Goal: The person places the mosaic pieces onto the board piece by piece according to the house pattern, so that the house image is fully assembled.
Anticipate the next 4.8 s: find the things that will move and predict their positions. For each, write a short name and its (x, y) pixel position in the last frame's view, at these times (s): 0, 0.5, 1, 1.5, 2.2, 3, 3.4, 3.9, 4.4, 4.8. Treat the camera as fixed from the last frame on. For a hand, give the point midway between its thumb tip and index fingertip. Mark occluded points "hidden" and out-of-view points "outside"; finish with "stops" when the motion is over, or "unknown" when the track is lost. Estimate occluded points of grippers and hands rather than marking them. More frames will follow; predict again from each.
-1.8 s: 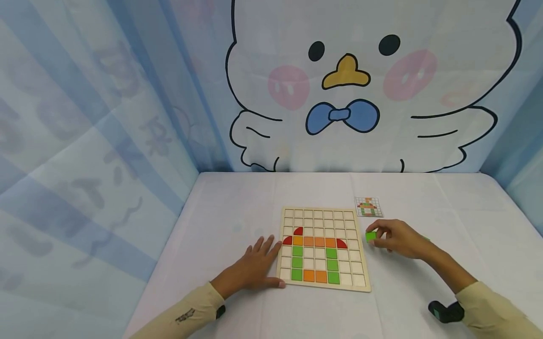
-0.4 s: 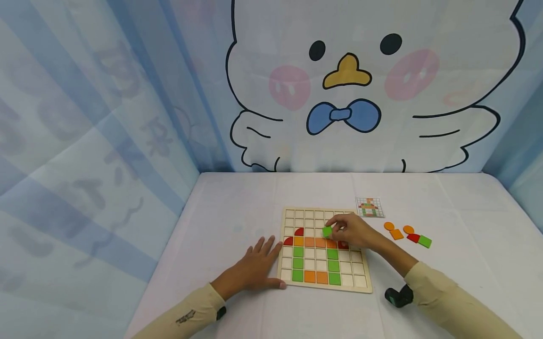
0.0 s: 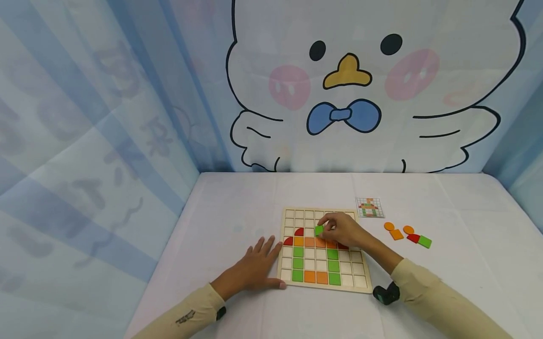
right hand: (319, 230) (313, 230) (311, 231) (310, 230) (312, 229) (376, 228) (410, 232) (423, 239) stops

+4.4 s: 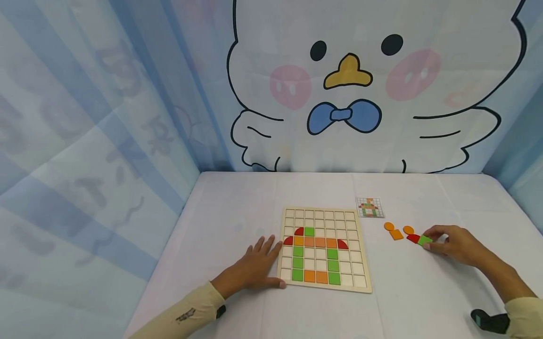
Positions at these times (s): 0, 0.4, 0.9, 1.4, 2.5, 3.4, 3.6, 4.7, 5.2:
green square tile: (425, 241) (424, 241) (420, 236) (401, 237) (367, 225) (332, 229) (328, 230) (320, 233) (319, 233)
right hand: (423, 241) (423, 240) (417, 236) (400, 237) (367, 226) (332, 228) (329, 228) (321, 231) (320, 231)

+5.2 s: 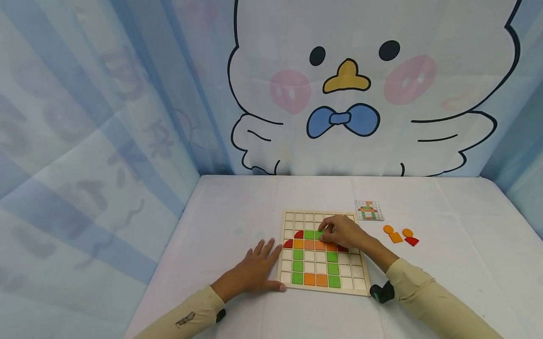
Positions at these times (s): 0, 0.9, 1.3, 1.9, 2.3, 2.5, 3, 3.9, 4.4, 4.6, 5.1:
red quarter-circle tile: (412, 241) hidden hidden (412, 240) (414, 239) (414, 239) (409, 234) (364, 236) (348, 234) (343, 234) (335, 233)
right hand: (320, 233) (360, 232) (399, 237) (414, 239) (413, 241) (413, 240) (403, 237) (362, 236) (346, 234) (342, 234) (334, 233)

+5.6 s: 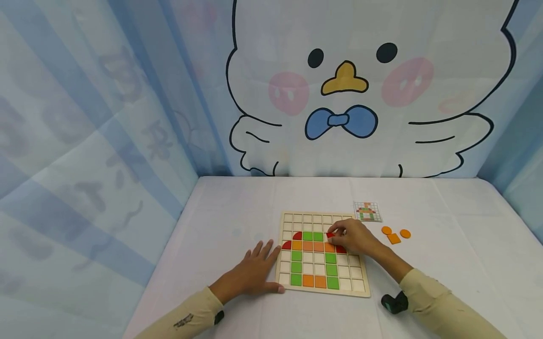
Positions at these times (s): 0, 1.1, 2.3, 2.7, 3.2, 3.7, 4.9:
orange square tile: (394, 238) (394, 238) (394, 238) (394, 238) (394, 238) (394, 236) (384, 230)
right hand: (330, 236) (329, 236) (333, 236) (354, 231) (389, 231) (390, 237) (379, 231)

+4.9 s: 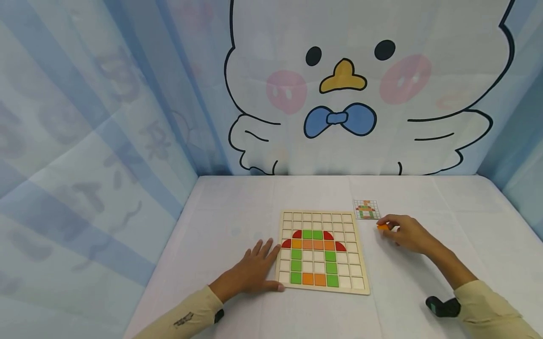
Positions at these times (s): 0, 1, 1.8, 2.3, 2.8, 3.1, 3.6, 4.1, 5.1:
orange square tile: (384, 228) (353, 222) (332, 226) (321, 224) stops
right hand: (378, 229) (352, 222) (334, 225) (322, 224) stops

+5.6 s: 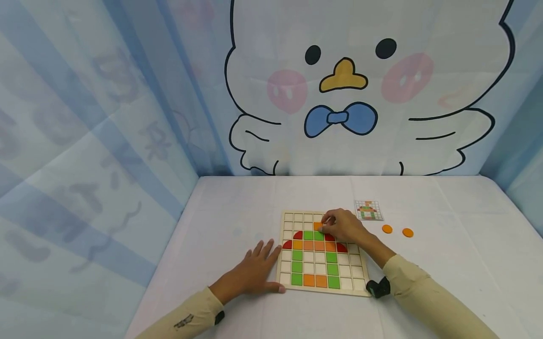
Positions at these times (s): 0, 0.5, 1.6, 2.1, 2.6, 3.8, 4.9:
orange round tile: (387, 229) hidden (388, 228) (387, 226) (378, 223) (341, 220) (321, 218)
right hand: (322, 225) (347, 223) (386, 227) (383, 227) (372, 224) (341, 221) (321, 217)

